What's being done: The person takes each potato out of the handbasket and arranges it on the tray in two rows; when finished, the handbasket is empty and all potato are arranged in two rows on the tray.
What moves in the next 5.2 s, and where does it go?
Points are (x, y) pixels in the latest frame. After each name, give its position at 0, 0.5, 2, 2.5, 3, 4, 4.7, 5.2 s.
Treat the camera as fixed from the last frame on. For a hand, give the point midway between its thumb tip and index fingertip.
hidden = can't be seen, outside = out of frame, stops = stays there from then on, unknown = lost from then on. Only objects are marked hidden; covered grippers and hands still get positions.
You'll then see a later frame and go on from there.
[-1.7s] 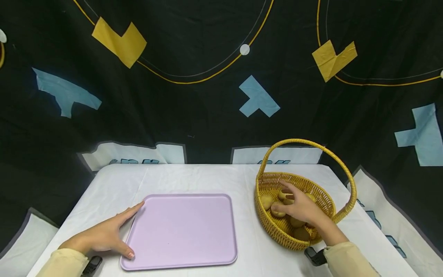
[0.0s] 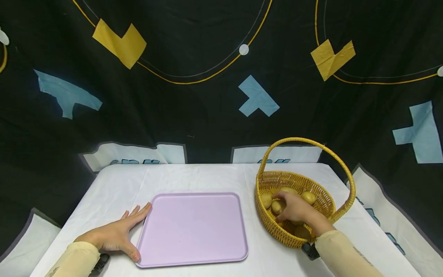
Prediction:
yellow potato: (277, 207) (276, 209) (266, 190) (244, 189) (217, 193) (177, 205) (174, 208) (173, 208)
right hand: (268, 209) (268, 211) (256, 188) (235, 188) (208, 192) (168, 206) stops

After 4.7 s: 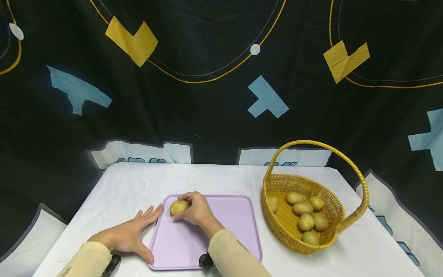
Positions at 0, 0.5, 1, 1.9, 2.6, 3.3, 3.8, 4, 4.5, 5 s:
yellow potato: (273, 204) (273, 204) (273, 204) (273, 204) (273, 204) (271, 203) (272, 202) (272, 202) (273, 202) (275, 194)
right hand: (171, 208) (174, 207) (185, 203) (244, 190) (267, 189) (264, 201) (264, 204) (264, 204) (264, 204) (265, 194)

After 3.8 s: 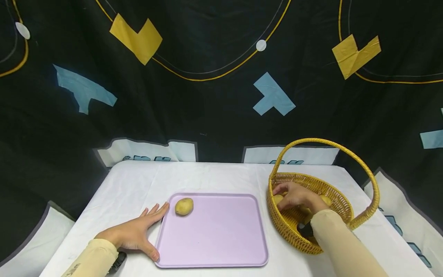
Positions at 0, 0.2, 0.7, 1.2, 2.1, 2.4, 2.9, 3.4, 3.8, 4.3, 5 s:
yellow potato: (278, 201) (278, 201) (279, 201) (281, 193) (272, 180) (262, 180) (238, 189) (223, 196) (210, 202) (202, 204) (205, 204)
right hand: (270, 203) (270, 203) (269, 203) (271, 193) (263, 178) (254, 179) (230, 188) (215, 195) (202, 201) (194, 203) (197, 201)

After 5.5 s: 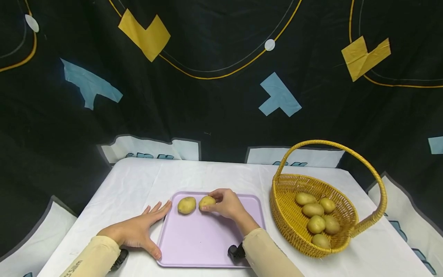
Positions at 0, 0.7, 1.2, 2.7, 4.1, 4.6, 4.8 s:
oblong yellow potato: (306, 199) (306, 199) (306, 199) (306, 199) (296, 197) (296, 195) (295, 192)
right hand: (200, 201) (208, 199) (239, 188) (285, 185) (286, 197) (286, 194) (284, 191)

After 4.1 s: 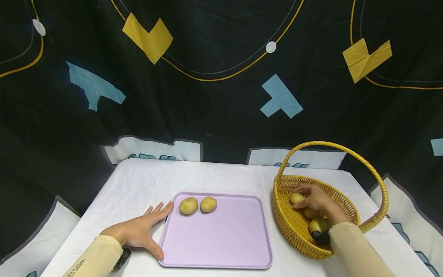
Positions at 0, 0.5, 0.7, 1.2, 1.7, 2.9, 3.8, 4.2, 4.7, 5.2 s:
oblong yellow potato: (298, 199) (298, 196) (296, 193) (295, 185) (283, 186) (237, 208) (229, 204) stops
right hand: (288, 198) (287, 195) (285, 192) (283, 184) (271, 183) (226, 208) (219, 205) (219, 203) (231, 196) (272, 182)

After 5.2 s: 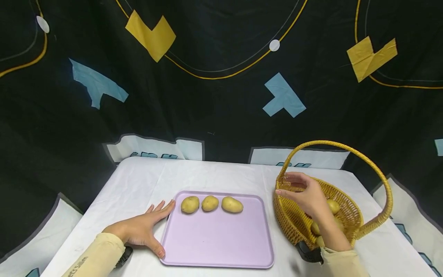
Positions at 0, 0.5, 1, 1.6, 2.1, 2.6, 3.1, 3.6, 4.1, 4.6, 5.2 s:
yellow potato: (315, 210) (315, 210) (315, 210) (308, 206) (302, 202) (302, 202) (302, 201) (301, 201) (301, 200) (299, 199) (297, 194)
right hand: (275, 181) (295, 178) (298, 186) (288, 200) (288, 202) (288, 201) (288, 200) (288, 199) (288, 199) (288, 198) (286, 192)

